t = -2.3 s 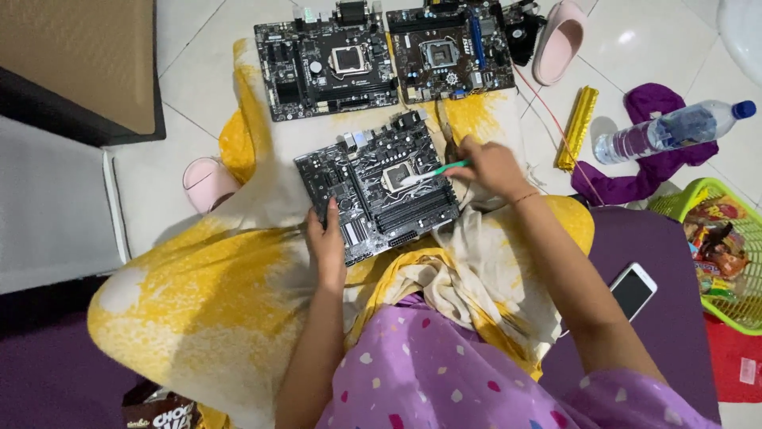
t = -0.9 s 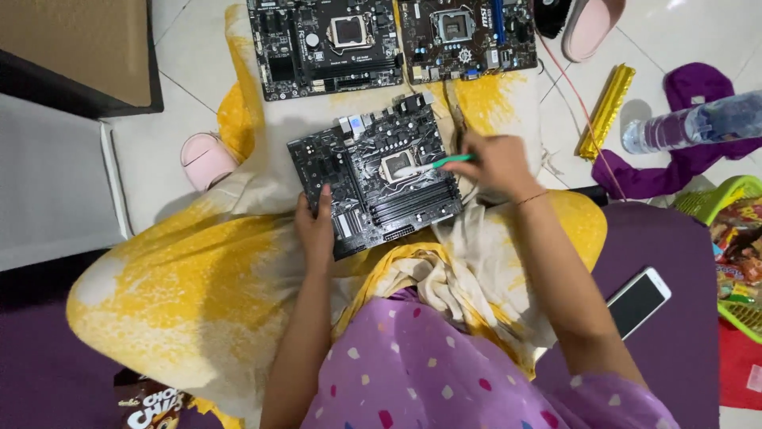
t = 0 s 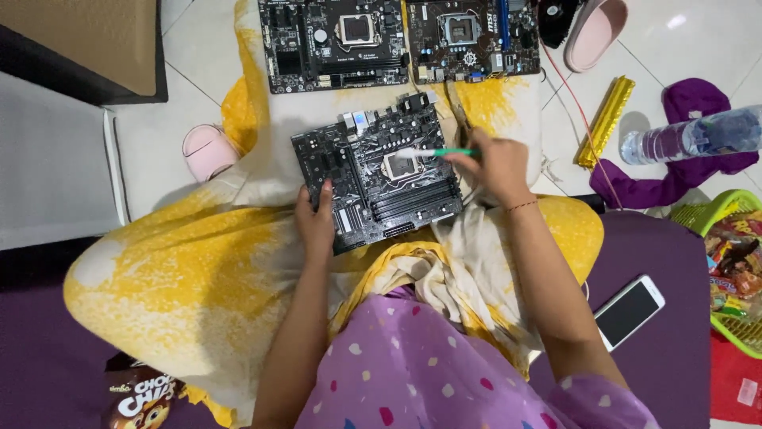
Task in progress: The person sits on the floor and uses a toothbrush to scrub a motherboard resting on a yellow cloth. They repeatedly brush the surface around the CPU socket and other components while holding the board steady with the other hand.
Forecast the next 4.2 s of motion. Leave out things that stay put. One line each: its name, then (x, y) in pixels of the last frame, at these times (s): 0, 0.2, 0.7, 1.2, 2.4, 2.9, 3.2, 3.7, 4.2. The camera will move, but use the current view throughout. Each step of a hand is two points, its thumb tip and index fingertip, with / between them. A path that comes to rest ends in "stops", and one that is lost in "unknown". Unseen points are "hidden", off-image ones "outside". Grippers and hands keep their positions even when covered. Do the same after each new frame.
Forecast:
green and white toothbrush: (438, 153) (437, 166) (439, 159) (434, 166) (434, 165) (438, 166) (431, 167) (441, 157) (430, 164)
right hand: (442, 158)/(471, 151) (441, 173)/(466, 159) (443, 166)/(470, 154) (437, 174)/(465, 162) (436, 173)/(466, 160) (435, 173)/(462, 163) (431, 174)/(459, 163) (447, 163)/(476, 155) (429, 169)/(457, 162)

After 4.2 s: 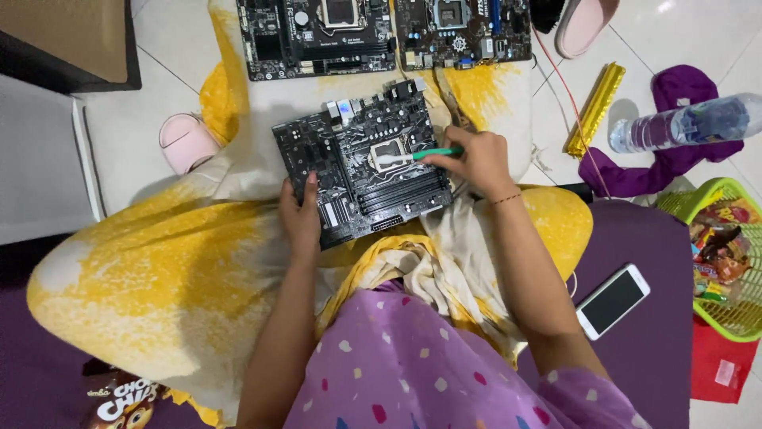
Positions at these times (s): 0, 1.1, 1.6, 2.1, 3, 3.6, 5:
right hand: (418, 160)/(447, 153) (419, 166)/(448, 155) (430, 158)/(461, 146) (422, 162)/(454, 152) (432, 166)/(461, 157) (428, 160)/(458, 152) (424, 169)/(454, 159)

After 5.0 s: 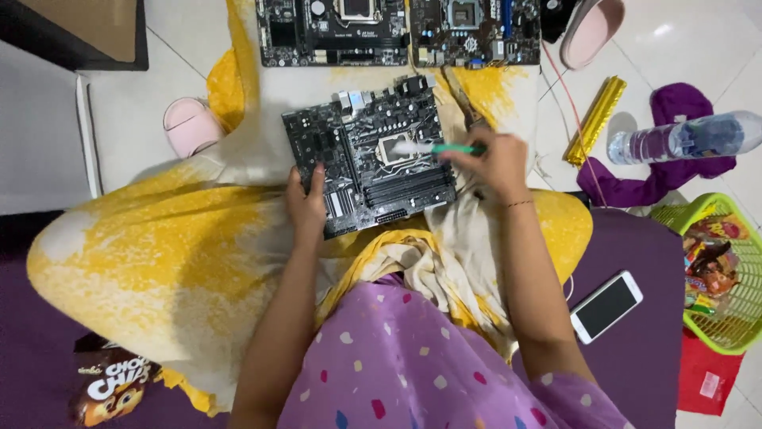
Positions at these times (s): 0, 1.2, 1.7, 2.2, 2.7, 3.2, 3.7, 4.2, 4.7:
green and white toothbrush: (437, 148) (445, 142) (441, 148) (445, 146) (447, 145) (435, 155) (441, 152) (453, 130) (451, 150)
left hand: (319, 165)/(295, 164) (321, 169)/(296, 168) (317, 171)/(302, 167) (321, 164)/(300, 160) (319, 167)/(292, 169) (315, 174)/(305, 167) stops
right hand: (433, 163)/(463, 154) (450, 150)/(481, 143) (443, 157)/(470, 147) (449, 153)/(476, 148) (451, 153)/(479, 148) (438, 164)/(466, 154) (446, 162)/(477, 153) (457, 140)/(485, 141) (458, 159)/(484, 153)

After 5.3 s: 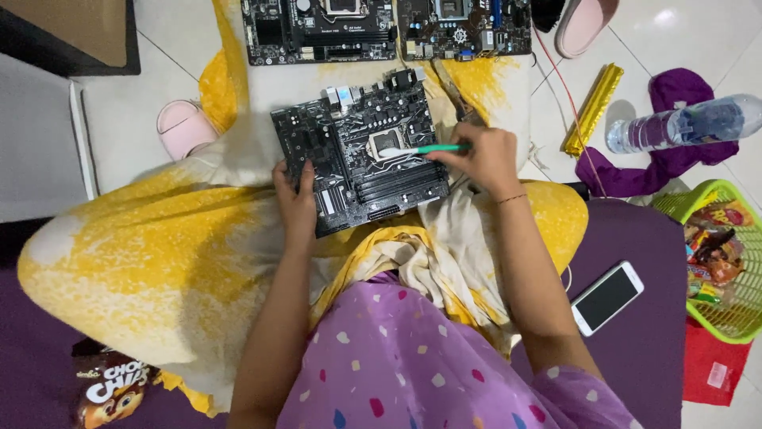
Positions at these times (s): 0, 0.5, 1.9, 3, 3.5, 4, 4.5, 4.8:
green and white toothbrush: (421, 150) (419, 148) (416, 148) (419, 136) (423, 142) (420, 137) (431, 152) (439, 140)
left hand: (307, 164)/(288, 161) (306, 163)/(283, 158) (391, 184)/(361, 140) (391, 182)/(369, 145) stops
right hand: (425, 155)/(455, 149) (422, 157)/(452, 146) (416, 161)/(447, 147) (420, 147)/(454, 137) (428, 152)/(461, 141) (423, 149)/(455, 139) (437, 160)/(467, 152) (444, 148)/(475, 144)

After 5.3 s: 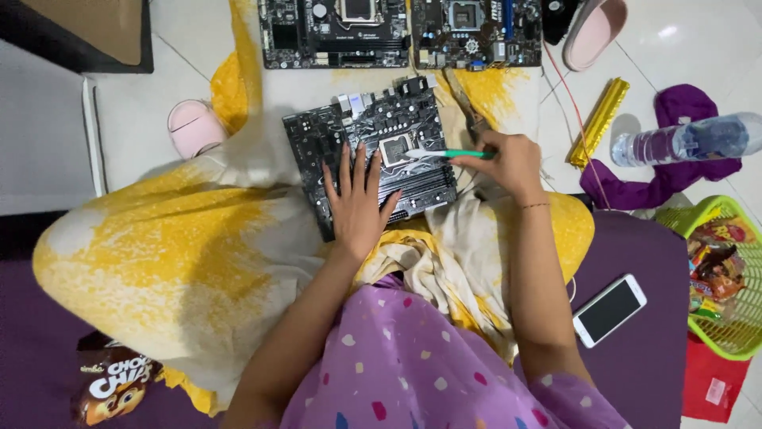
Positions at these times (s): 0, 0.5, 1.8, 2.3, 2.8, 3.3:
green and white toothbrush: (448, 153) (433, 157) (457, 135) stops
left hand: (403, 189)/(381, 152) (404, 189)/(382, 153) (403, 194)/(412, 156) (396, 186)/(404, 154) (394, 171)/(397, 156) (393, 168)/(398, 155)
right hand: (455, 163)/(483, 157) (435, 167)/(466, 160) (463, 143)/(489, 151) stops

